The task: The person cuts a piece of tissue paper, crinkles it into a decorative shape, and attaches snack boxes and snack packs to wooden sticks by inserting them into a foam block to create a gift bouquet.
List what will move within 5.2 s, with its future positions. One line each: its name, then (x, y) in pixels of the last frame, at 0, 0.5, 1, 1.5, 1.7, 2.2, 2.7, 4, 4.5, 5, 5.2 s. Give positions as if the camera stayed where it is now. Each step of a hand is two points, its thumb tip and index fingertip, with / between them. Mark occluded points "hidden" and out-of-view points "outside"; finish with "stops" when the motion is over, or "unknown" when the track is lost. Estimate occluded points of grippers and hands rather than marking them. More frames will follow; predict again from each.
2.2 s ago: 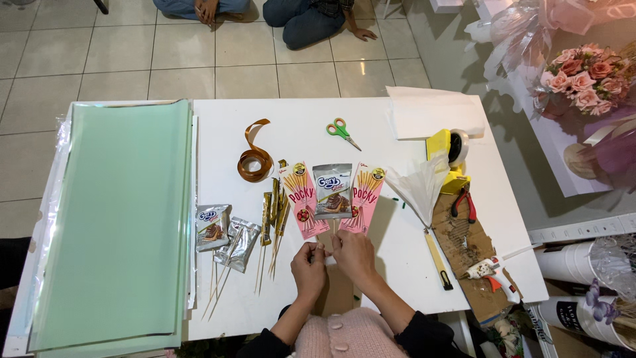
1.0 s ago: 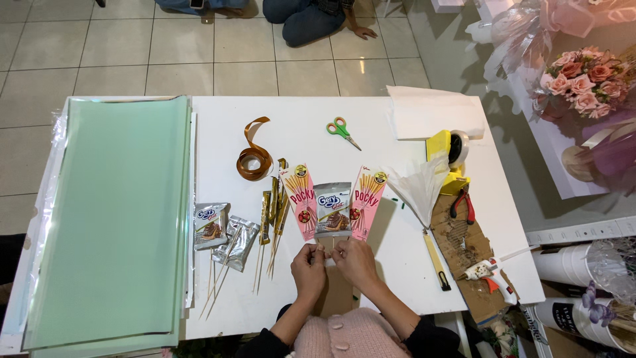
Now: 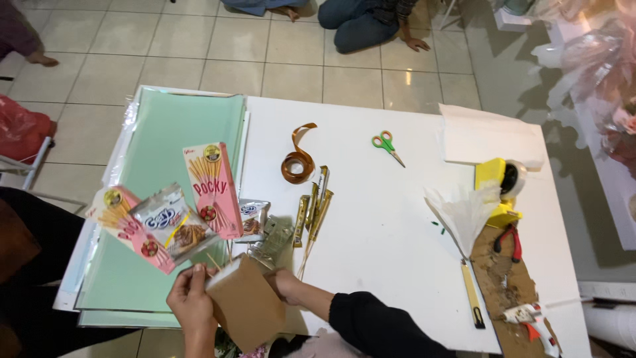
cardboard-wrapped foam block with Pocky boxes: (245, 301) (253, 295) (276, 301) (334, 292) (351, 294) (362, 295) (358, 293) (357, 297) stops
silver Gery snack pack on a stick: (173, 225) (191, 210) (227, 211) (320, 197) (348, 204) (366, 207) (365, 209) (359, 216) stops
silver Gery snack pack on a stick: (272, 242) (271, 231) (293, 231) (444, 196) (467, 203) (459, 209) (434, 210) (422, 219) (419, 230) (418, 235) (417, 238)
left hand: (201, 265)/(206, 267) (210, 255)/(216, 259) (241, 255)/(244, 258) (316, 240)/(319, 246) (337, 242)/(341, 250) (351, 244)/(356, 250) (349, 245)/(354, 250) (344, 252)/(349, 257) stops
right hand: (261, 284)/(258, 281) (260, 272)/(256, 267) (290, 265)/(287, 264) (406, 240)/(405, 243) (416, 237)/(416, 241) (411, 236)/(411, 241) (395, 241)/(396, 244) (384, 254)/(387, 256) (379, 262)/(384, 266) (375, 267)/(379, 271) (373, 269)/(377, 272)

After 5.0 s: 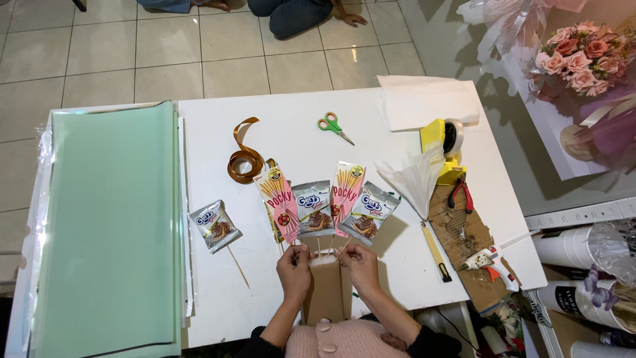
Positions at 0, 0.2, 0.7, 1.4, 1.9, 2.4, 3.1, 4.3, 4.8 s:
cardboard-wrapped foam block with Pocky boxes: (325, 288) (325, 289) (326, 288) (326, 289) (327, 287) (328, 287) (343, 268) (325, 271) (320, 275)
silver Gery snack pack on a stick: (313, 209) (313, 209) (317, 208) (317, 209) (319, 205) (321, 206) (352, 190) (324, 189) (316, 193)
silver Gery snack pack on a stick: (369, 213) (368, 215) (372, 216) (370, 219) (372, 214) (377, 216) (411, 208) (379, 201) (371, 202)
silver Gery snack pack on a stick: (216, 226) (216, 226) (216, 226) (216, 226) (216, 226) (216, 226) (215, 228) (229, 184) (239, 190)
left hand: (305, 247)/(311, 252) (305, 247)/(310, 253) (307, 246)/(313, 252) (307, 246)/(313, 253) (309, 243)/(314, 248) (311, 244)/(313, 242) (254, 262)/(249, 257) (288, 227)/(287, 225) (291, 230)/(291, 227)
right hand: (336, 252)/(340, 255) (335, 254)/(339, 257) (338, 247)/(346, 255) (336, 251)/(347, 258) (332, 274)/(335, 244) (327, 282)/(330, 248) (347, 264)/(351, 232) (328, 266)/(330, 230) (324, 270)/(324, 235)

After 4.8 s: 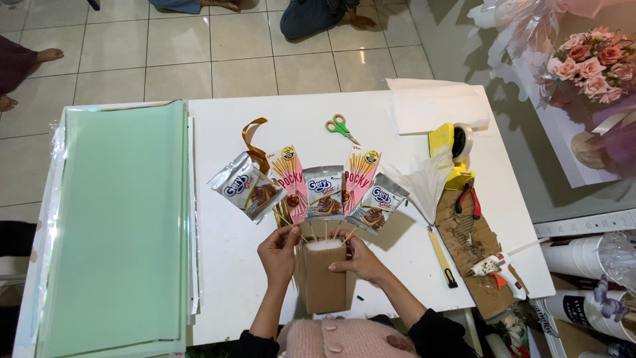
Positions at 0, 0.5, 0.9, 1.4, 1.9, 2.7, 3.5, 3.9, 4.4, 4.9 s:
silver Gery snack pack on a stick: (323, 193) (318, 200) (322, 205) (323, 205) (322, 206) (326, 205) (324, 206) (324, 207) (321, 201) (314, 202)
silver Gery snack pack on a stick: (378, 204) (373, 208) (376, 216) (376, 217) (376, 216) (378, 217) (376, 217) (377, 218) (376, 210) (369, 207)
silver Gery snack pack on a stick: (246, 188) (262, 197) (261, 205) (265, 204) (263, 212) (270, 214) (276, 223) (276, 225) (273, 223) (268, 229)
left hand: (297, 229)/(296, 227) (300, 242)/(301, 241) (302, 250)/(301, 249) (301, 245)/(302, 245) (296, 245)/(299, 250) (299, 242)/(303, 246) (304, 252)/(306, 251) (303, 250)/(305, 251) (316, 257)/(303, 245) (332, 269)/(313, 247)
right hand: (328, 271)/(329, 236) (327, 276)/(327, 243) (328, 280)/(329, 249) (329, 280)/(330, 250) (328, 280)/(329, 250) (330, 280)/(331, 250) (330, 280)/(331, 252) (330, 281)/(331, 252) (329, 276)/(332, 244) (344, 249)/(345, 238)

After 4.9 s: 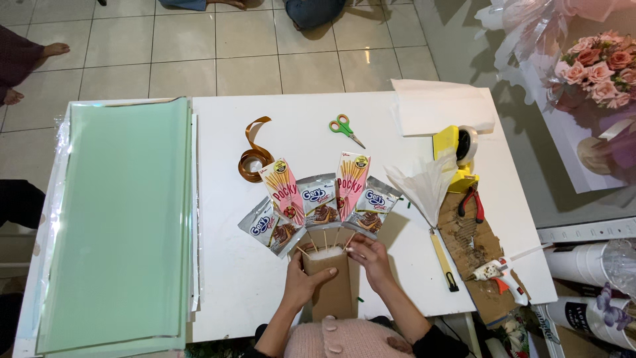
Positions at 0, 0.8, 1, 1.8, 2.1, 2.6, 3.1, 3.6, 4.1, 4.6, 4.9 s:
cardboard-wrapped foam block with Pocky boxes: (329, 282) (327, 282) (319, 280) (246, 295) (265, 287) (308, 276) (328, 278) (333, 283) stops
silver Gery snack pack on a stick: (318, 201) (310, 202) (300, 194) (197, 212) (232, 200) (293, 187) (329, 200) (346, 216) (354, 222) stops
silver Gery snack pack on a stick: (373, 207) (364, 207) (354, 198) (257, 200) (292, 197) (354, 193) (385, 214) (404, 241) (411, 248) stops
silver Gery snack pack on a stick: (271, 228) (266, 230) (253, 223) (154, 259) (184, 238) (243, 217) (275, 221) (286, 231) stops
gold Chocolatos wafer on a stick: hidden hidden hidden (296, 201) (321, 205) (435, 194) (492, 185) (466, 117) (369, 178) (369, 183) (369, 184)
left hand: (335, 268)/(315, 246) (330, 268)/(310, 248) (320, 261)/(301, 243) (239, 274)/(219, 262) (262, 268)/(242, 251) (312, 258)/(292, 236) (336, 268)/(318, 246) (342, 284)/(327, 255) stops
right hand: (347, 249)/(347, 238) (342, 241)/(345, 242) (334, 238)/(337, 234) (302, 222)/(303, 215) (323, 222)/(321, 216) (418, 219)/(446, 181) (475, 202)/(527, 157) (465, 122)/(518, 88) (375, 172)/(371, 153) (373, 176)/(370, 160) (372, 172)/(371, 160)

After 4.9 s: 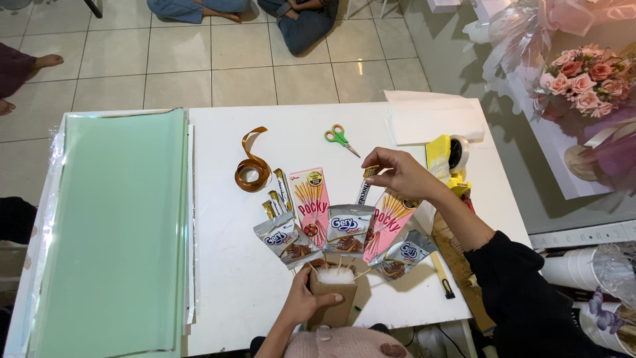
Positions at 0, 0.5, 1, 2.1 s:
right hand: (367, 182)/(366, 171) (368, 189)/(368, 177) (366, 196)/(366, 186) (361, 200)/(355, 183)

